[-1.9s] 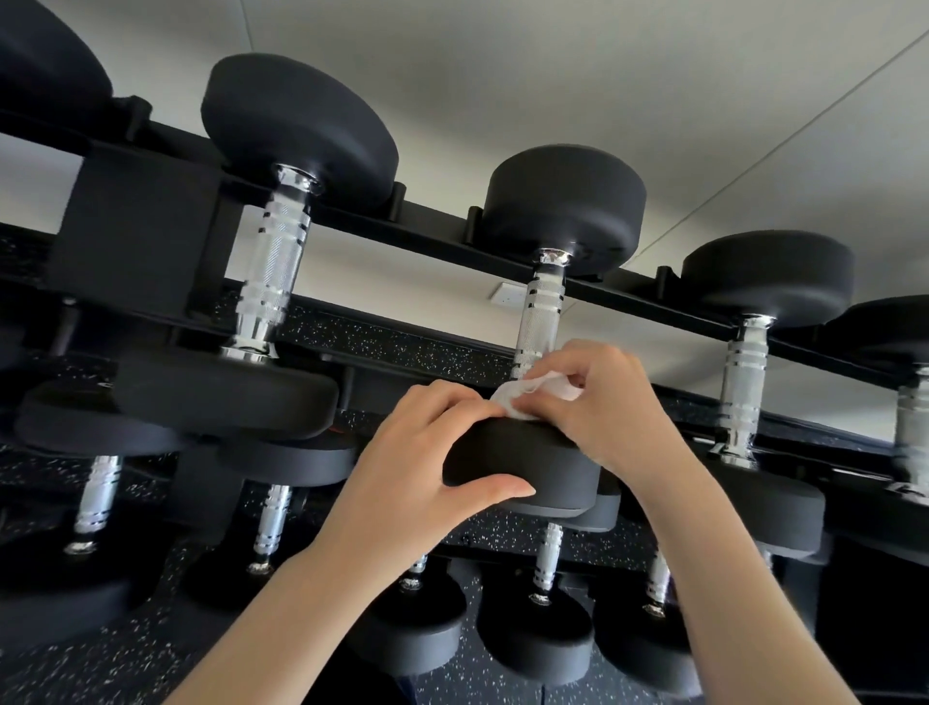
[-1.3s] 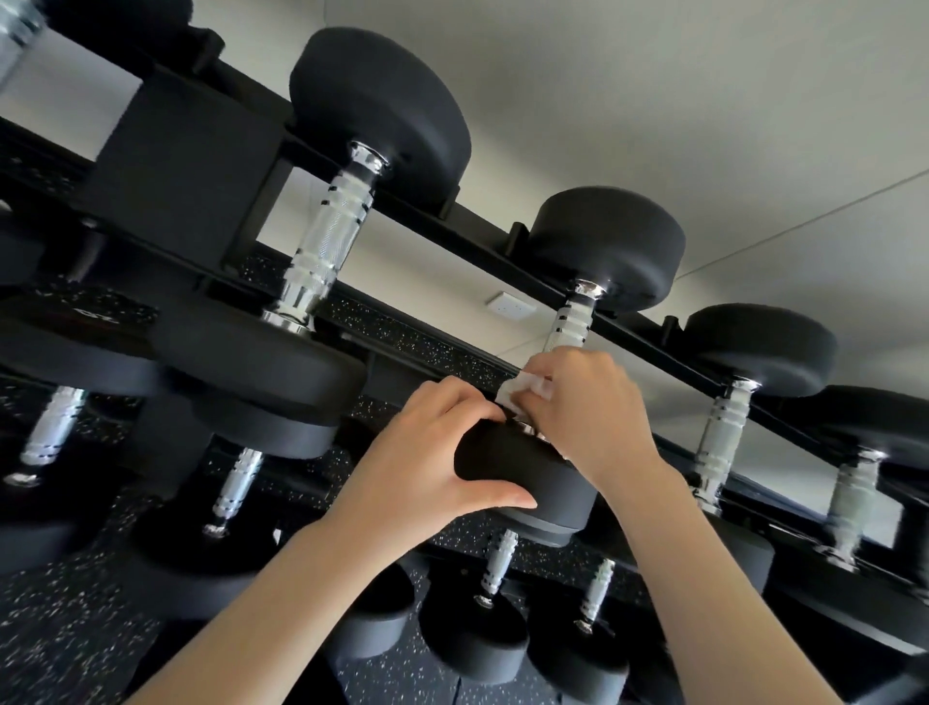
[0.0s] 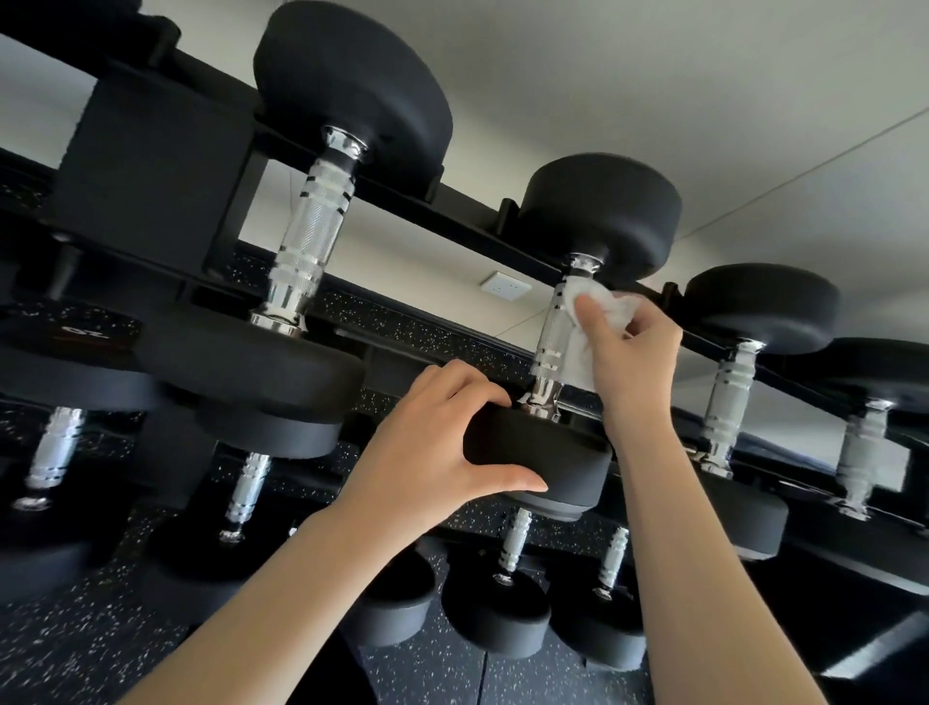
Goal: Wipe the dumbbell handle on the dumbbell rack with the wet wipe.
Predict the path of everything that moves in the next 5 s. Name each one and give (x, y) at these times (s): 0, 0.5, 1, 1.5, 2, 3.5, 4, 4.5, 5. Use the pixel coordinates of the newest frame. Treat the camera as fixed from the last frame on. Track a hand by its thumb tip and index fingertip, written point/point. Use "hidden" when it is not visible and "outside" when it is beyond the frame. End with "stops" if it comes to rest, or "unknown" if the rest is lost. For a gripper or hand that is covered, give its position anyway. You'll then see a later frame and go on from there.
white wet wipe: (592, 323) (773, 419) (780, 372) (742, 408) (749, 465) (716, 376) (716, 439) (748, 465) (711, 450)
left hand: (548, 481)/(516, 408) (689, 495)/(641, 423) (791, 529)/(732, 472) (796, 530)/(733, 477) (792, 532)/(729, 481) (787, 527)/(731, 482) (787, 527)/(729, 482) (781, 543)/(732, 481) (769, 539)/(711, 472)
right hand: (581, 295)/(584, 308) (766, 381)/(781, 384) (781, 360)/(782, 356) (740, 399)/(740, 392) (731, 465)/(740, 458) (731, 369)/(731, 365) (719, 427)/(715, 424) (734, 462)/(738, 456) (701, 447)/(697, 448)

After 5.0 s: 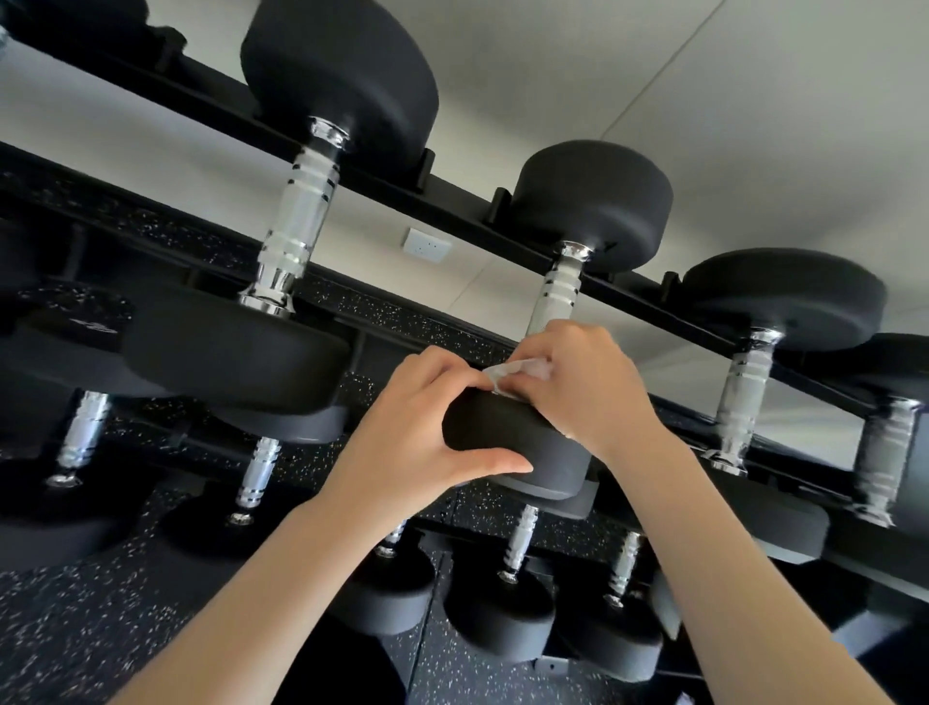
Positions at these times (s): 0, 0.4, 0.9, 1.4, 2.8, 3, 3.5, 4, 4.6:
white wet wipe: (517, 372) (513, 365) (543, 275) (579, 262) (790, 341) (777, 340) (750, 439) (770, 461) (773, 384)
left hand: (529, 462)/(499, 393) (530, 462)/(497, 391) (529, 461)/(497, 392) (530, 458)/(497, 392) (824, 521)/(739, 465) (822, 520)/(730, 470) (816, 552)/(745, 467) (808, 556)/(748, 471) (817, 555)/(747, 472)
right hand: (503, 368)/(502, 371) (504, 360)/(504, 360) (539, 261)/(538, 265) (578, 247)/(578, 254) (792, 337)/(788, 332) (783, 336)/(778, 334) (742, 437)/(748, 437) (749, 460)/(752, 458) (761, 371)/(769, 370)

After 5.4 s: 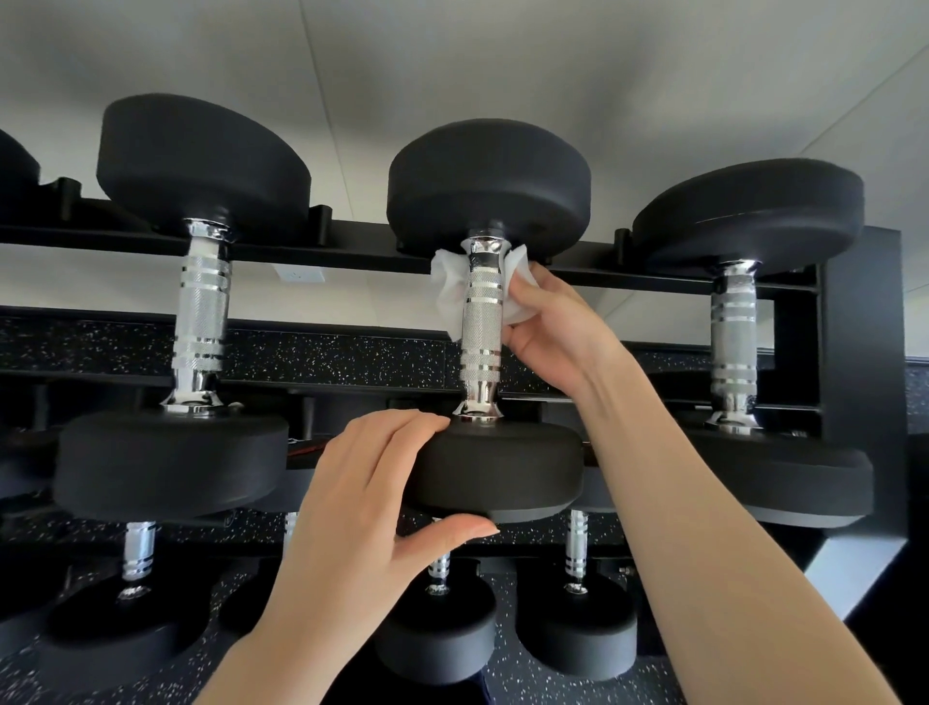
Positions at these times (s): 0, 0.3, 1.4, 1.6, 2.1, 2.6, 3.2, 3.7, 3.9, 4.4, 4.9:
white wet wipe: (476, 288) (473, 339) (482, 382) (477, 386) (462, 383) (467, 285) (523, 287) (656, 368) (810, 372) (797, 296) (761, 292)
left hand: (495, 511)/(449, 421) (499, 509)/(450, 420) (494, 518)/(453, 425) (483, 523)/(454, 426) (480, 526)/(454, 429) (476, 527)/(452, 430) (477, 525)/(451, 427) (530, 521)/(496, 420) (699, 525)/(637, 422) (831, 529)/(758, 437) (826, 525)/(770, 433)
right hand: (498, 275)/(484, 261) (494, 328)/(502, 324) (465, 391)/(482, 396) (462, 396)/(469, 397) (445, 385)/(446, 383) (444, 282)/(457, 273) (497, 261)/(510, 257) (630, 322)/(644, 317) (797, 314)/(806, 310) (797, 271)/(797, 269) (745, 273)/(760, 265)

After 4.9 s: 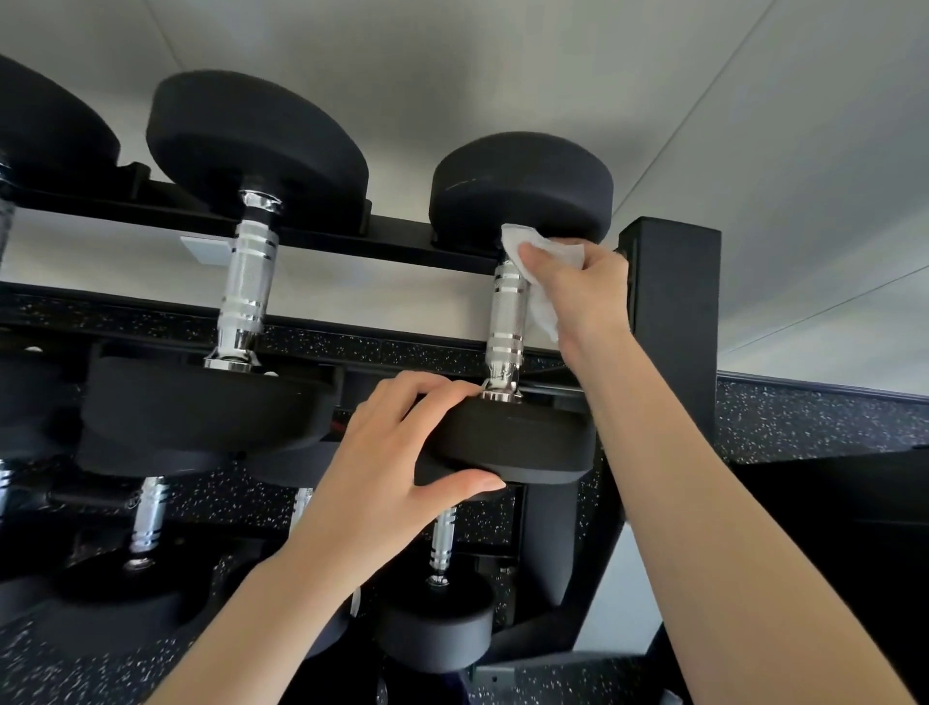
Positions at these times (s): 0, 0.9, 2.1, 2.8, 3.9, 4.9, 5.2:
white wet wipe: (537, 267) (539, 378) (499, 286) (527, 368) (490, 361) (517, 259) (523, 279)
right hand: (520, 247)/(534, 241) (513, 389)/(523, 381) (525, 274)/(507, 265) (524, 356)/(504, 348) (486, 350)/(479, 369) (514, 237)/(513, 236) (515, 255)/(510, 246)

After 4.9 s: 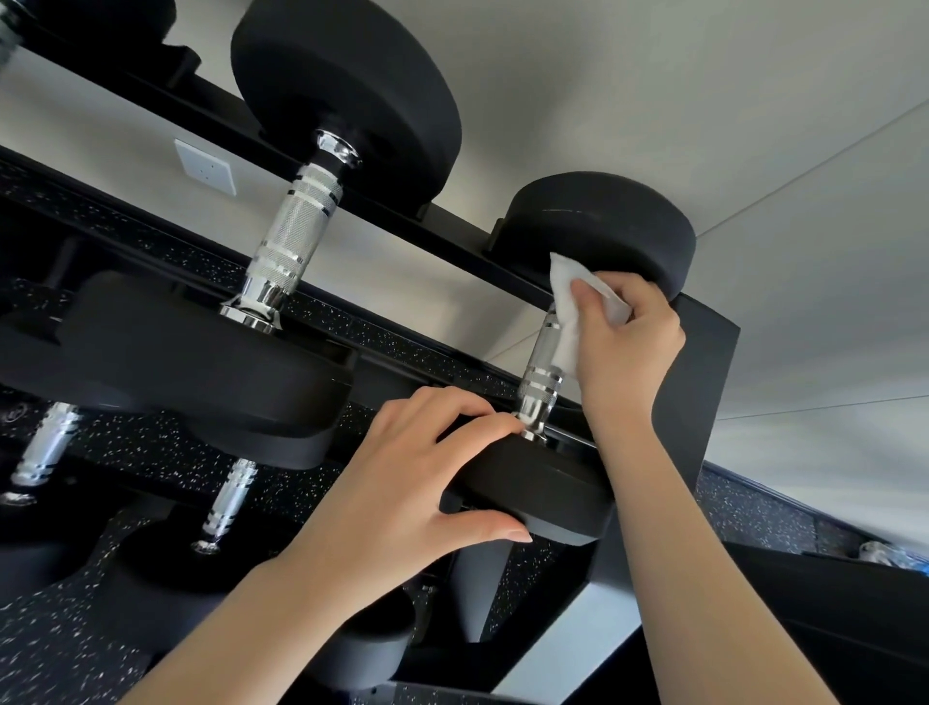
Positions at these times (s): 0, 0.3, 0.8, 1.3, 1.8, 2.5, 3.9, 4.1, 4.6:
white wet wipe: (578, 301) (577, 322) (562, 406) (634, 444) (627, 656) (433, 610) (375, 570) (367, 588) (379, 585)
left hand: (536, 526)/(528, 426) (533, 527)/(527, 425) (533, 528)/(529, 426) (542, 536)/(525, 420) (420, 660)/(417, 522) (357, 685)/(346, 599) (353, 660)/(343, 599) stops
right hand: (583, 279)/(582, 278) (576, 296)/(575, 286) (547, 391)/(547, 393) (619, 427)/(624, 431) (628, 622)/(638, 628) (446, 607)/(433, 593) (363, 563)/(372, 565) (357, 587)/(366, 588) (366, 584)/(377, 582)

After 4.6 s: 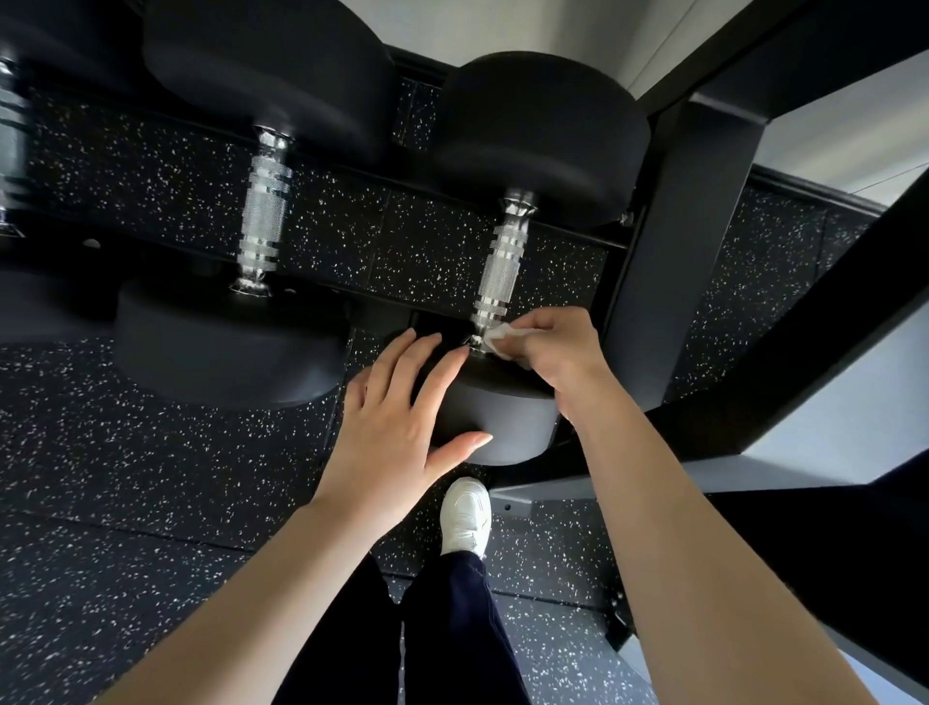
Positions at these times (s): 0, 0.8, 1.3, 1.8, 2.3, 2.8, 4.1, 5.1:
white wet wipe: (505, 339) (517, 247) (494, 311) (513, 340) (476, 331) (471, 324) (536, 300) (285, 189)
left hand: (483, 425)/(454, 350) (482, 422)/(454, 349) (483, 421)/(454, 350) (482, 425)/(455, 352) (476, 430)/(432, 341) (473, 431)/(434, 346) (478, 432)/(435, 346) (197, 363)/(187, 288)
right hand: (485, 340)/(501, 333) (525, 226)/(530, 223) (502, 297)/(497, 291) (494, 335)/(498, 327) (463, 331)/(459, 323) (457, 316)/(458, 316) (536, 267)/(532, 264) (294, 171)/(290, 144)

